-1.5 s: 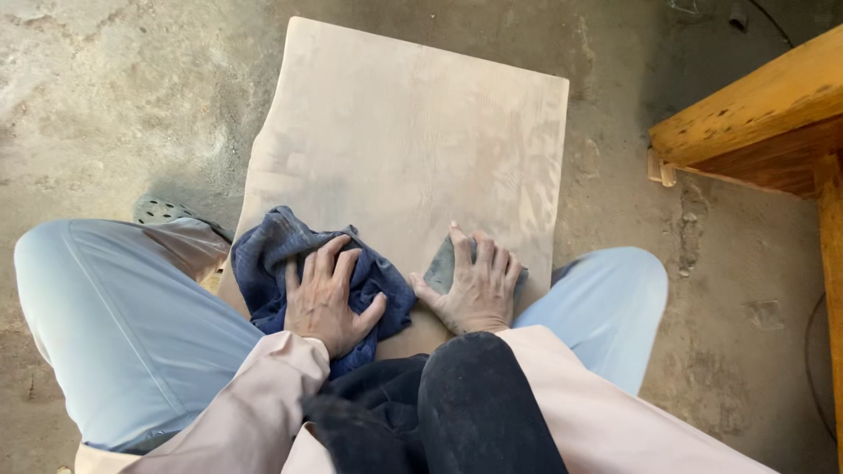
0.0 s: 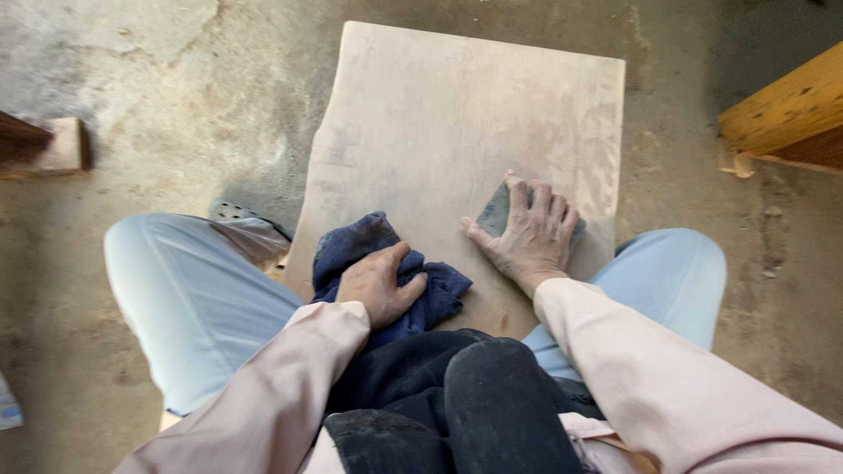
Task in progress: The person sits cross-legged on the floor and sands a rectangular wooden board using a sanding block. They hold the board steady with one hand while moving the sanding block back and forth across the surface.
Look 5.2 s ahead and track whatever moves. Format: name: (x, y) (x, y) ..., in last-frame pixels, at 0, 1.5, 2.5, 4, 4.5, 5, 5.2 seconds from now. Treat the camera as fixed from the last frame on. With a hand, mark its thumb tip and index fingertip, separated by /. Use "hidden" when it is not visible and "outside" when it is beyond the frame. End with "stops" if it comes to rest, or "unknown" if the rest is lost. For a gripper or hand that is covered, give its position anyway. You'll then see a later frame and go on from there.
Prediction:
gray sanding block: (522, 221) (522, 209) (518, 206) (520, 206) (518, 208) (528, 178) (538, 167)
dark blue cloth: (382, 274) (372, 289) (376, 281) (381, 280) (380, 281) (386, 281) (387, 276)
left hand: (422, 279)/(410, 253) (416, 328)/(407, 280) (429, 318)/(418, 281) (440, 325)/(423, 283) (438, 324)/(421, 280) stops
right hand: (466, 228)/(509, 176) (458, 219)/(504, 168) (458, 218)/(505, 166) (464, 219)/(507, 169) (460, 218)/(505, 168) (466, 199)/(507, 145) (477, 174)/(521, 124)

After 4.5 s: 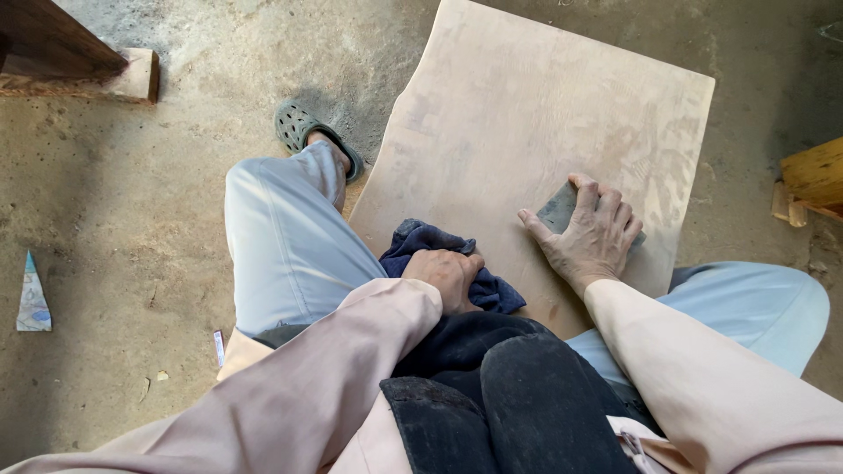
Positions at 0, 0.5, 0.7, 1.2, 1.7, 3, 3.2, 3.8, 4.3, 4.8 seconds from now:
gray sanding block: (581, 217) (594, 190) (604, 181) (596, 161) (519, 213) (498, 178) (545, 104) (502, 108) (468, 138) (419, 198)
dark blue cloth: (445, 263) (453, 264) (457, 259) (456, 256) (426, 219) hidden hidden hidden outside outside
left hand: (488, 316)/(473, 271) (492, 314)/(474, 273) (488, 309)/(474, 270) (470, 308)/(481, 254) (429, 237)/(430, 209) (250, 459)/(235, 455) (237, 266)/(205, 266) (249, 184)/(218, 186) (250, 175)/(220, 178) (258, 176)/(232, 180)
right hand: (521, 218)/(573, 177) (530, 201)/(578, 155) (543, 178)/(594, 137) (547, 171)/(581, 127) (479, 243)/(489, 189) (458, 213)/(471, 159) (492, 115)/(525, 78) (451, 113)/(482, 70) (427, 158)/(450, 118) (370, 232)/(379, 177)

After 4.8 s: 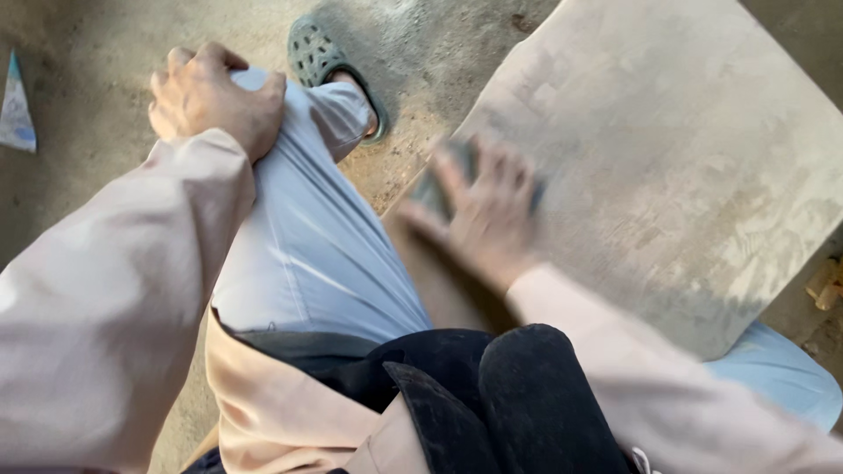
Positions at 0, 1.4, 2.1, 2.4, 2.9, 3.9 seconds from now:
gray sanding block: (472, 187) hidden (580, 48) (456, 179) (498, 245) (742, 110)
left hand: (273, 82)/(237, 73) (286, 82)/(242, 71) (289, 85)/(246, 75) (288, 81)/(248, 73) (287, 79)/(245, 72) (291, 70)/(246, 64)

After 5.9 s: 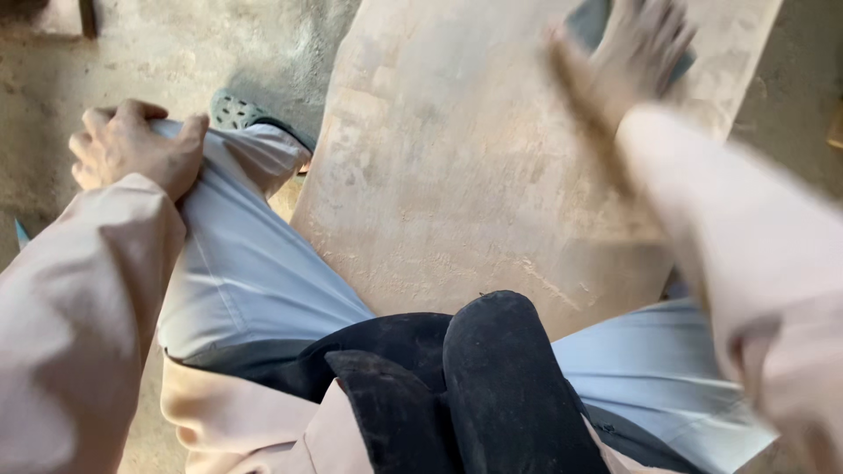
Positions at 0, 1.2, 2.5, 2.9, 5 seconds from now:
gray sanding block: (624, 39) (775, 81) (806, 71) (737, 135) hidden
left hand: (200, 125)/(160, 120) (349, 78)/(305, 89) (364, 68)/(341, 99) stops
right hand: (548, 27)/outside (728, 26)/(811, 10) (758, 4)/outside (691, 103)/(761, 93) unknown

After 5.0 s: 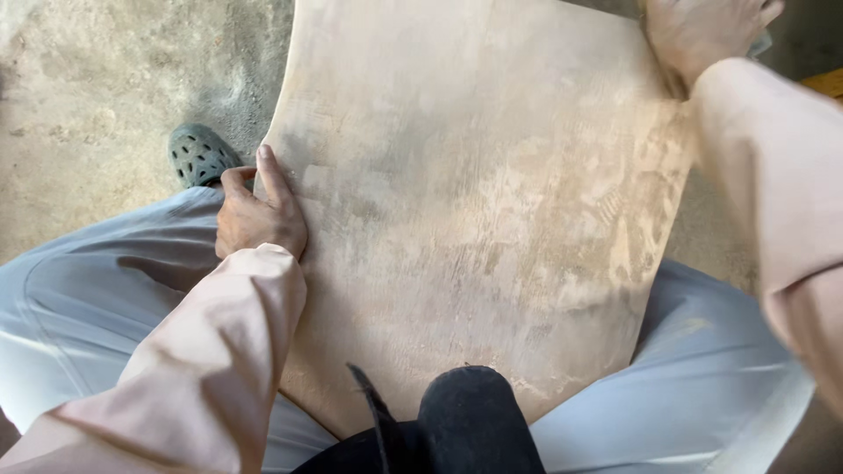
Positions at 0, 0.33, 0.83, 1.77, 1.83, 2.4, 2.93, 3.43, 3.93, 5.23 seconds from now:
gray sanding block: hidden (571, 221) (603, 135) (604, 108) (635, 37) (622, 112) (566, 199) (526, 197) (564, 7) (504, 247)
left hand: (263, 148)/(254, 175) (265, 145)/(259, 173) (264, 147)/(258, 178) (268, 151)/(262, 178) (270, 148)/(262, 177) (269, 148)/(264, 176) (266, 147)/(262, 176) (269, 142)/(264, 173) (265, 141)/(257, 169) (273, 118)/(272, 147)

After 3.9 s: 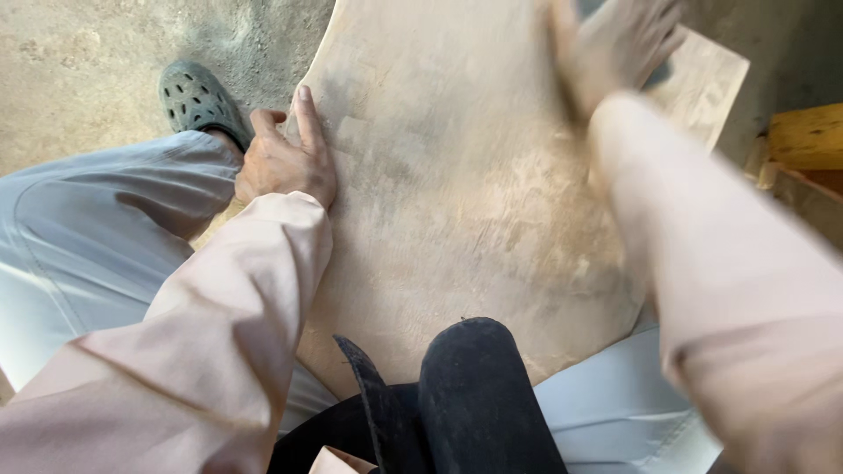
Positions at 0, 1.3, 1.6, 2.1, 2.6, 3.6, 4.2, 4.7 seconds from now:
gray sanding block: (626, 33) (521, 247) (537, 235) (556, 159) (471, 294) (621, 131) (655, 166) (655, 225)
left hand: (305, 94)/(282, 122) (317, 72)/(302, 103) (327, 71)/(310, 98) (288, 95)/(269, 117) (239, 193)/(229, 217) (234, 195)/(230, 214) (238, 193)/(234, 215) (242, 191)/(244, 215)
right hand: (537, 3)/outside (451, 252)/(539, 207) (465, 238)/(549, 193) (488, 166)/(570, 117) (408, 308)/(475, 242) (555, 117)/(663, 95) (604, 128)/(690, 137) (613, 187)/(701, 197)

